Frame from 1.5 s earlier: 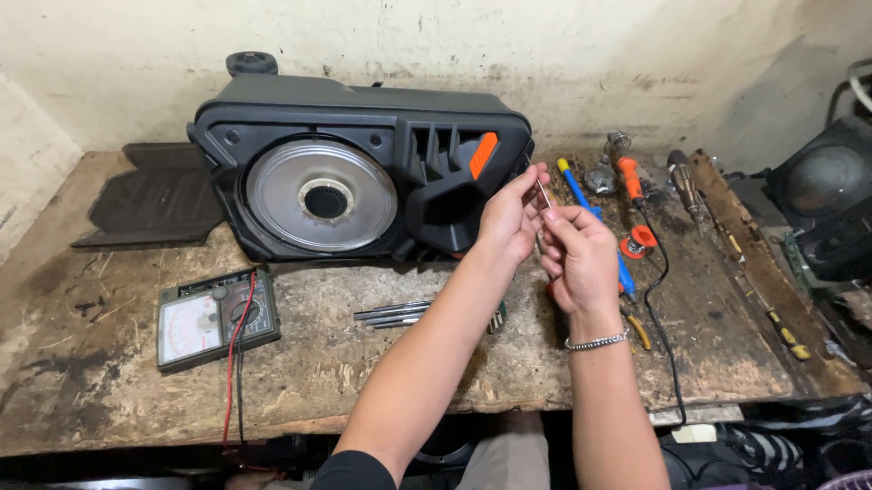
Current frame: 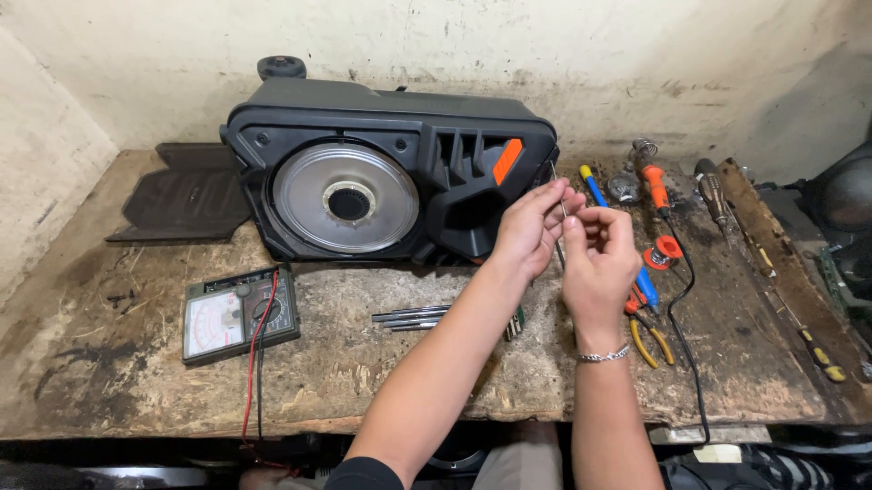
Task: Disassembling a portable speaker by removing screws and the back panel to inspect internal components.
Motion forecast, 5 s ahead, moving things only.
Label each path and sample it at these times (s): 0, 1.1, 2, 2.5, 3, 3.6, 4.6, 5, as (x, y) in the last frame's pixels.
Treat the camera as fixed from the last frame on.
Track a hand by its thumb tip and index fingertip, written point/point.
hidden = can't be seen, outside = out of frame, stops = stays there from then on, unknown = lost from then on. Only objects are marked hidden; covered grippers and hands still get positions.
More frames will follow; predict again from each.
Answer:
small silver hex key: (561, 200) (565, 207) (510, 293) (481, 337) stops
small dark screw: hidden hidden hidden hidden hidden (557, 161) (449, 324) (344, 319)
left hand: (563, 183)/(565, 183) (559, 186)/(570, 187) (461, 331)/(466, 328) (473, 341)/(474, 333) (473, 342)/(474, 334) (466, 346)/(472, 334) (446, 336)/(448, 326) (397, 333)/(394, 321)
right hand: (580, 220)/(582, 218) (586, 226)/(575, 224) (557, 166)/(562, 170) (558, 162)/(560, 169) (559, 169)/(561, 167) (559, 166)/(560, 172) (451, 328)/(450, 332) (449, 324)/(445, 324)

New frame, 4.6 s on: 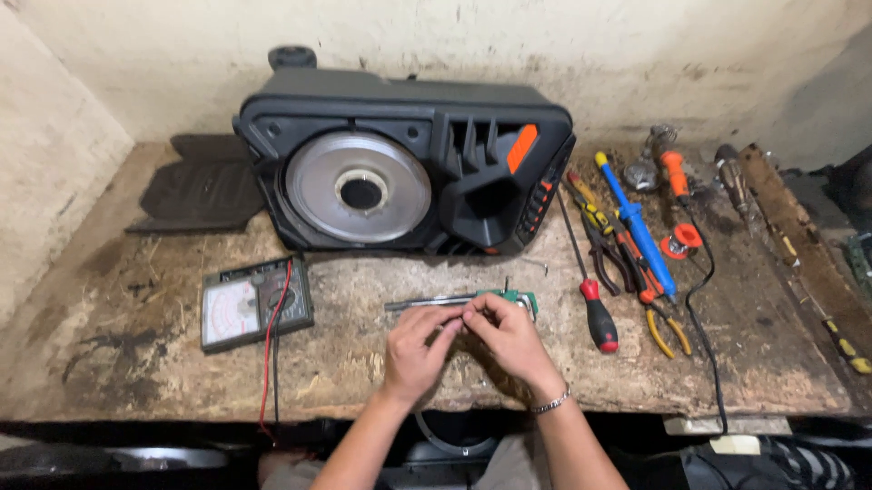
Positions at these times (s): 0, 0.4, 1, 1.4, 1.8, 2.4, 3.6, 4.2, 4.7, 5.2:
small silver hex key: (495, 328) (495, 328) (451, 329) (466, 332) (497, 327) (527, 261) (527, 262) (525, 267) (526, 271) (527, 255)
small dark screw: (463, 314) (358, 310) (223, 304) (144, 301) hidden hidden hidden hidden hidden hidden
left hand: (460, 326)/(462, 316) (411, 324)/(408, 311) (202, 306)/(202, 304) (157, 303)/(144, 301) (448, 324)/(442, 320) (536, 276)/(537, 271) (534, 267)/(534, 265) (530, 262)/(532, 262) (529, 259)/(534, 259) (533, 257)/(539, 258)
right hand: (465, 318)/(464, 322) (463, 315)/(459, 315) (473, 341)/(474, 335) (492, 336)/(499, 340) (518, 328)/(517, 317) (538, 303)/(528, 307) (534, 295)/(533, 296) (529, 295)/(536, 293) (527, 296)/(532, 295) (537, 290)/(529, 294)

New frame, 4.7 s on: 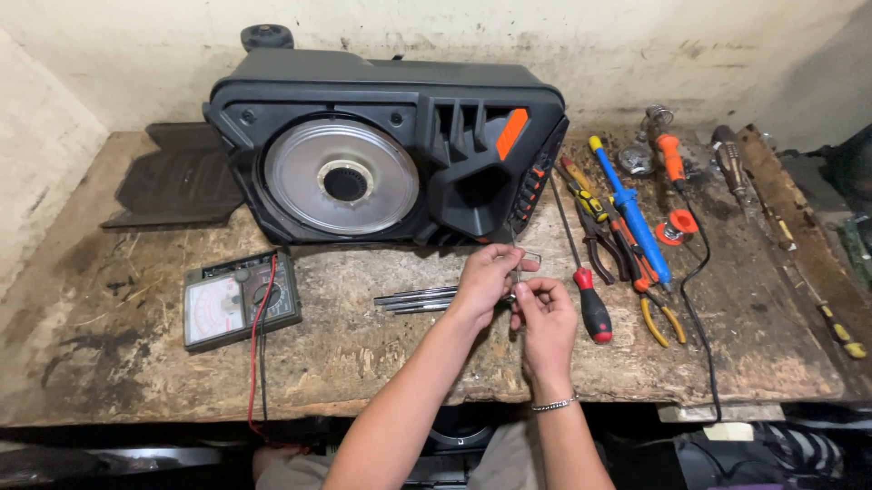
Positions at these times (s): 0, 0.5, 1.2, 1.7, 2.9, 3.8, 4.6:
right hand: (519, 287)/(524, 286) (529, 281)/(520, 285) (514, 289)/(525, 280) (514, 283)/(524, 276) (507, 287)/(521, 276) (540, 287)/(529, 281) (536, 282)/(518, 281)

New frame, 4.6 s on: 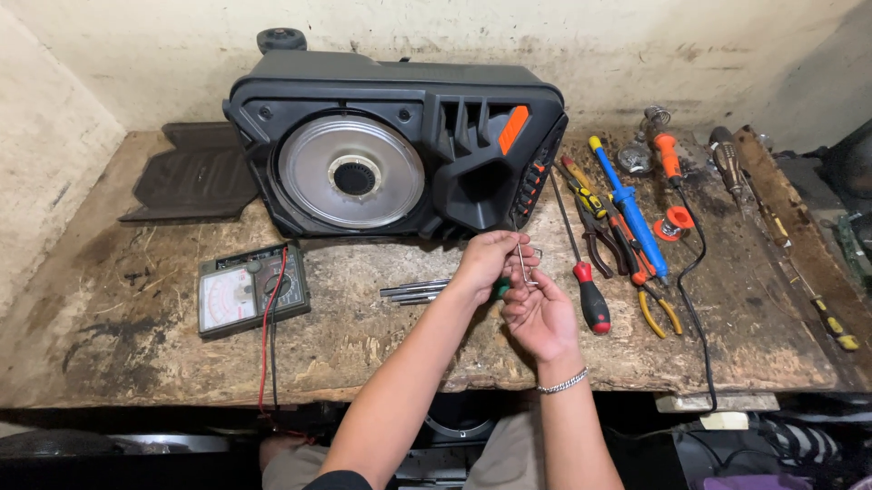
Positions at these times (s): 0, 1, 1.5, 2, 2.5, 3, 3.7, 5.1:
small silver hex key: (522, 261) (524, 257) (524, 255) (537, 257) (545, 264) (548, 266) (466, 239) (438, 247)
left hand: (516, 235)/(526, 239) (519, 237)/(528, 239) (522, 228)/(521, 225) (530, 225)/(526, 220) (529, 222)/(527, 218) (529, 220)/(525, 220) (468, 252)/(474, 250) (438, 266)/(435, 266)
right hand: (537, 272)/(520, 270) (530, 268)/(516, 267) (523, 262)/(517, 270) (537, 276)/(531, 266) (552, 291)/(544, 279) (553, 289)/(547, 278) (488, 275)/(484, 264) (514, 215)/(509, 226)

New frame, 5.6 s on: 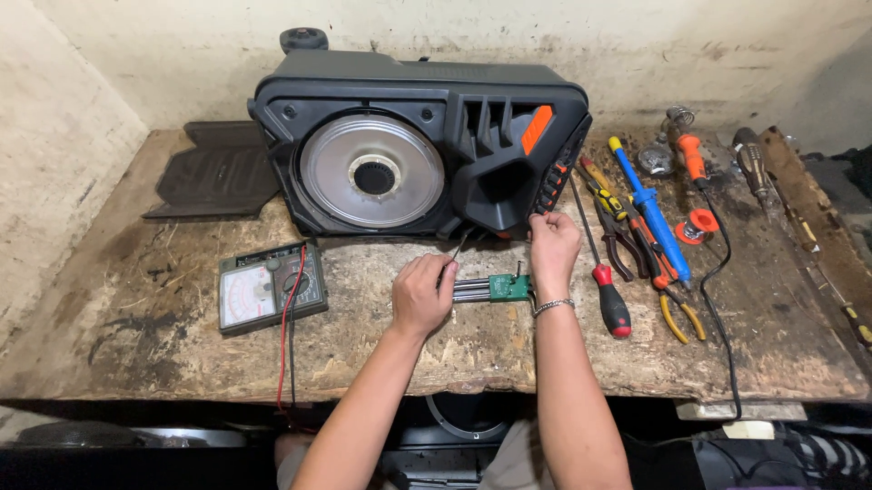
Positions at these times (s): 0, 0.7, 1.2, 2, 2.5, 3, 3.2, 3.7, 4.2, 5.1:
small silver hex key: (459, 246) (460, 248) hidden hidden hidden hidden hidden (423, 279) (426, 259) (580, 239)
small dark screw: hidden hidden hidden (542, 215) (539, 220) (539, 224) (471, 233) (276, 259) (155, 274) hidden
left hand: (457, 267)/(455, 266) (464, 270)/(463, 266) (450, 274)/(454, 272) (445, 268)/(447, 264) (436, 265)/(439, 260) (438, 265)/(439, 260) (459, 265)/(461, 253) (286, 252)/(287, 253) (171, 269)/(147, 274) (569, 271)/(562, 276)
right hand: (536, 219)/(534, 223) (535, 219)/(533, 223) (535, 224)/(535, 223) (537, 218)/(535, 224) (535, 224)/(536, 223) (537, 230)/(539, 228) (517, 246)/(513, 245) (437, 276)/(441, 274) (443, 264)/(446, 259) (586, 255)/(579, 248)

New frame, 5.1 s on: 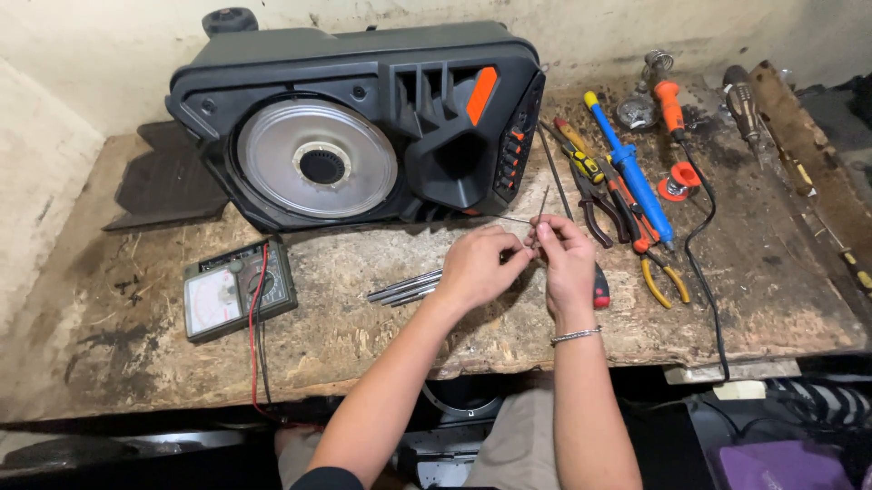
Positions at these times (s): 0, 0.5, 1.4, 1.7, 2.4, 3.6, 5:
small silver hex key: (542, 207) (516, 231) (521, 232) (525, 229) (516, 236) (518, 226) (518, 225)
left hand: (523, 246)/(519, 251) (511, 212)/(513, 219) (520, 209)/(527, 213) (519, 205)/(525, 213) (524, 209)/(522, 208) (521, 209)/(521, 212) (524, 211)/(523, 218)
right hand: (546, 224)/(539, 218) (522, 239)/(519, 229) (526, 237)/(515, 238) (520, 245)/(526, 252) (519, 246)/(524, 239) (521, 252)/(520, 234) (520, 245)/(527, 240)

